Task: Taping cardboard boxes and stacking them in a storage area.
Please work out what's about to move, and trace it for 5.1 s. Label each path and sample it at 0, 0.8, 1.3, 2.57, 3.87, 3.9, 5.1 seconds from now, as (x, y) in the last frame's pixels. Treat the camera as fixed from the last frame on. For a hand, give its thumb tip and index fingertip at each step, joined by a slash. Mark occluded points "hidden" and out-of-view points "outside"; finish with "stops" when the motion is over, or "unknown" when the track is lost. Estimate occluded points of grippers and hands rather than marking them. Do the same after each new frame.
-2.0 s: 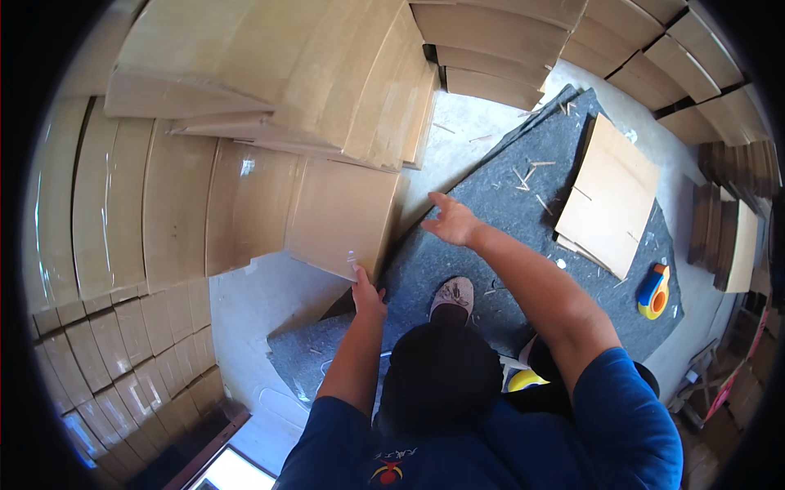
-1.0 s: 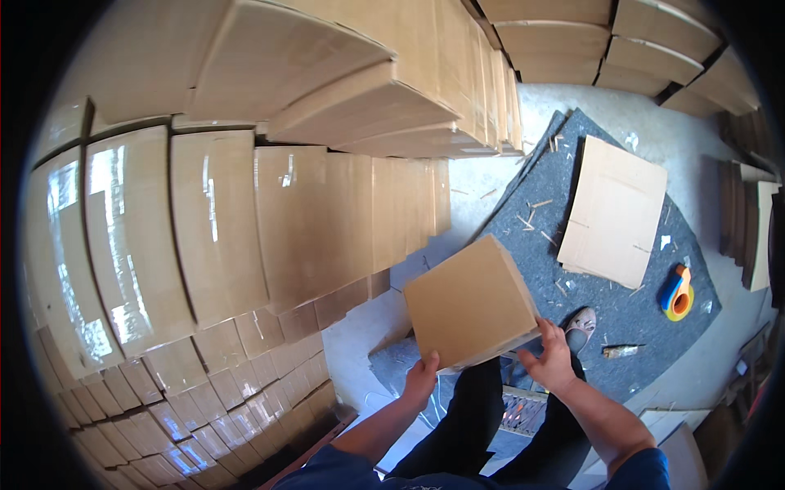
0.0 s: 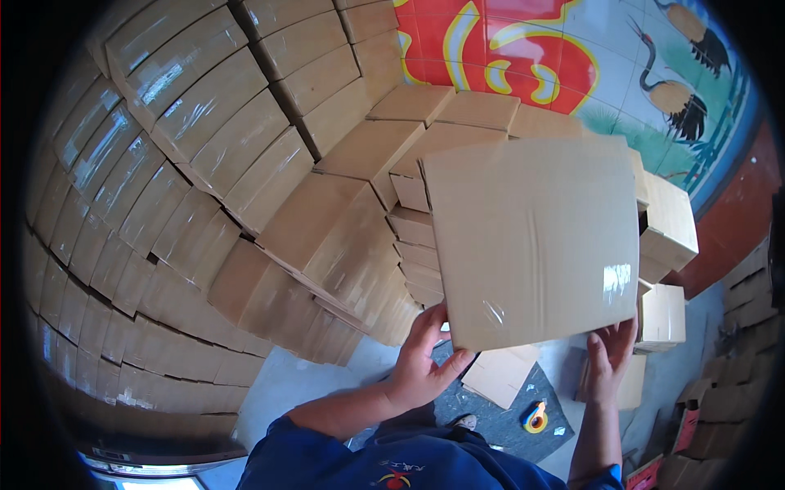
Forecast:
single taped cardboard box: (534, 239) (400, 96) (409, 87) (413, 92) (413, 92) (413, 92) hidden
left hand: (469, 350)/(453, 301) (402, 153)/(396, 130) (389, 159)/(386, 142) (417, 144)/(418, 134) (479, 221)/(463, 190) (479, 221)/(463, 190) (456, 236)/(437, 232)
right hand: (592, 333)/(624, 295) (425, 142)/(455, 121) (434, 113)/(453, 95) (488, 308)/(494, 297) (523, 328)/(527, 314) (524, 311)/(528, 295) (497, 176)/(486, 165)

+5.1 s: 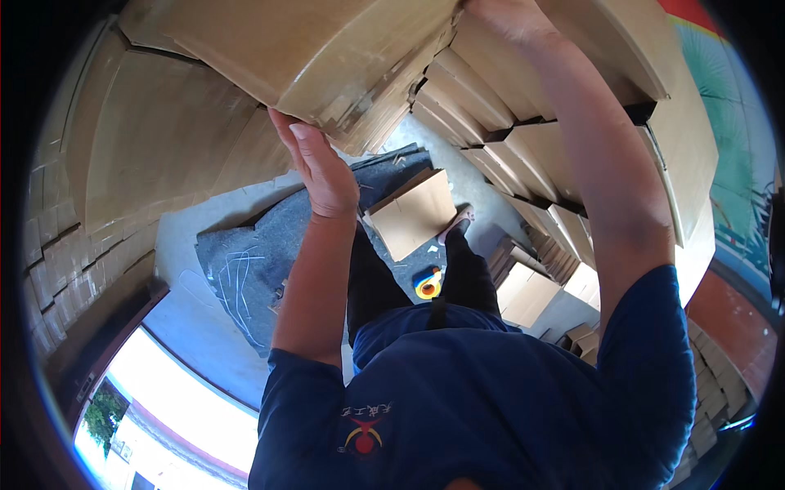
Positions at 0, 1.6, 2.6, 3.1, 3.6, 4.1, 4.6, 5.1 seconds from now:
tall stack of cardboard boxes: (331, 61) (331, 61) (369, 121) (371, 117) (360, 115) (359, 117) (351, 104) (377, 119)
left hand: (295, 123)/(282, 91) (356, 171)/(359, 170) (364, 149)/(360, 146) (370, 149)/(362, 146) (356, 163)/(349, 157) (339, 166)/(339, 155) (334, 176)/(331, 163) (325, 184)/(294, 163)
right hand: (468, 0)/outside (418, 146)/(423, 131) (405, 127)/(415, 103) (407, 126)/(413, 105) (408, 123)/(409, 116) (410, 109)/(401, 109) (416, 103)/(401, 100) (460, 83)/(459, 53)

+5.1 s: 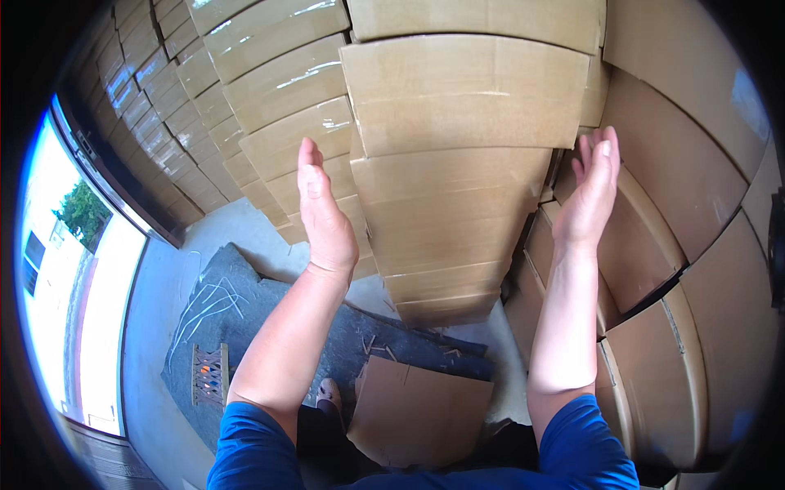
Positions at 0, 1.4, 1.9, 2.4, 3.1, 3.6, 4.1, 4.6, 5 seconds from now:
tall stack of cardboard boxes: (454, 165) (443, 114) (450, 233) (492, 224) (522, 192) (533, 171) (532, 164) (582, 115) (571, 78)
left hand: (306, 167)/(311, 141) outside (353, 246)/(368, 256) (401, 290)/(418, 301) (403, 297)/(420, 303) (397, 296)/(419, 301) (389, 293)/(411, 300) (388, 268)/(408, 278) (372, 268)/(397, 279)
right hand: (602, 144)/(603, 132) outside (549, 270)/(544, 258) (523, 280)/(513, 286) (506, 303)/(497, 306) (510, 301)/(500, 305) (512, 301)/(499, 306) (528, 287)/(513, 295) (528, 280)/(509, 289)

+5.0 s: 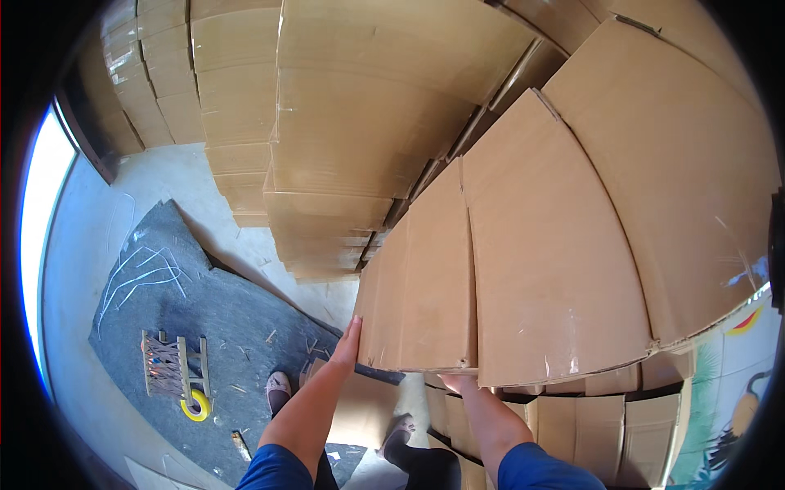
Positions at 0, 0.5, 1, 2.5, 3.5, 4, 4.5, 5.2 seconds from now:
tall stack of cardboard boxes: (552, 245) (608, 211) (627, 168) (712, 70) hidden hidden hidden hidden
left hand: (355, 319)/(363, 320) (366, 315)/(379, 318) (392, 312)/(414, 318) (668, 68)/(637, 131) (657, 36)/(625, 109) (703, 44)/(652, 99) (702, 46)/(659, 95) unknown
right hand: (456, 349)/(441, 349) (484, 356)/(467, 356) (523, 356)/(494, 353) (712, 226)/(661, 234) (724, 199)/(680, 210) (732, 159)/(691, 174) (724, 163)/(689, 178) (725, 109)/(700, 128)

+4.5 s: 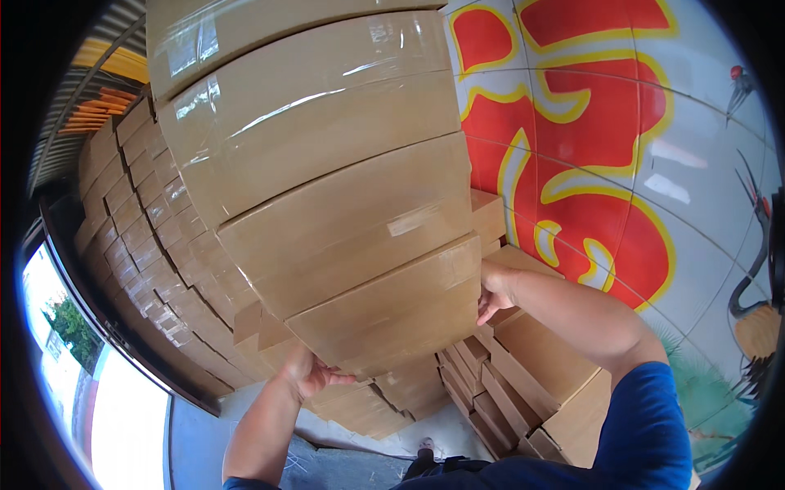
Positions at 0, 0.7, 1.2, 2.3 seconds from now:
tall stack of cardboard boxes: (325, 159) (322, 195) (346, 174) (401, 122)
left hand: (316, 319)/(346, 331) (288, 281)/(323, 298) (302, 241)/(332, 259) (354, 182)/(379, 216)
right hand: (448, 259)/(447, 289) (422, 214)/(427, 250) (425, 181)/(429, 218) (462, 158)/(465, 189)

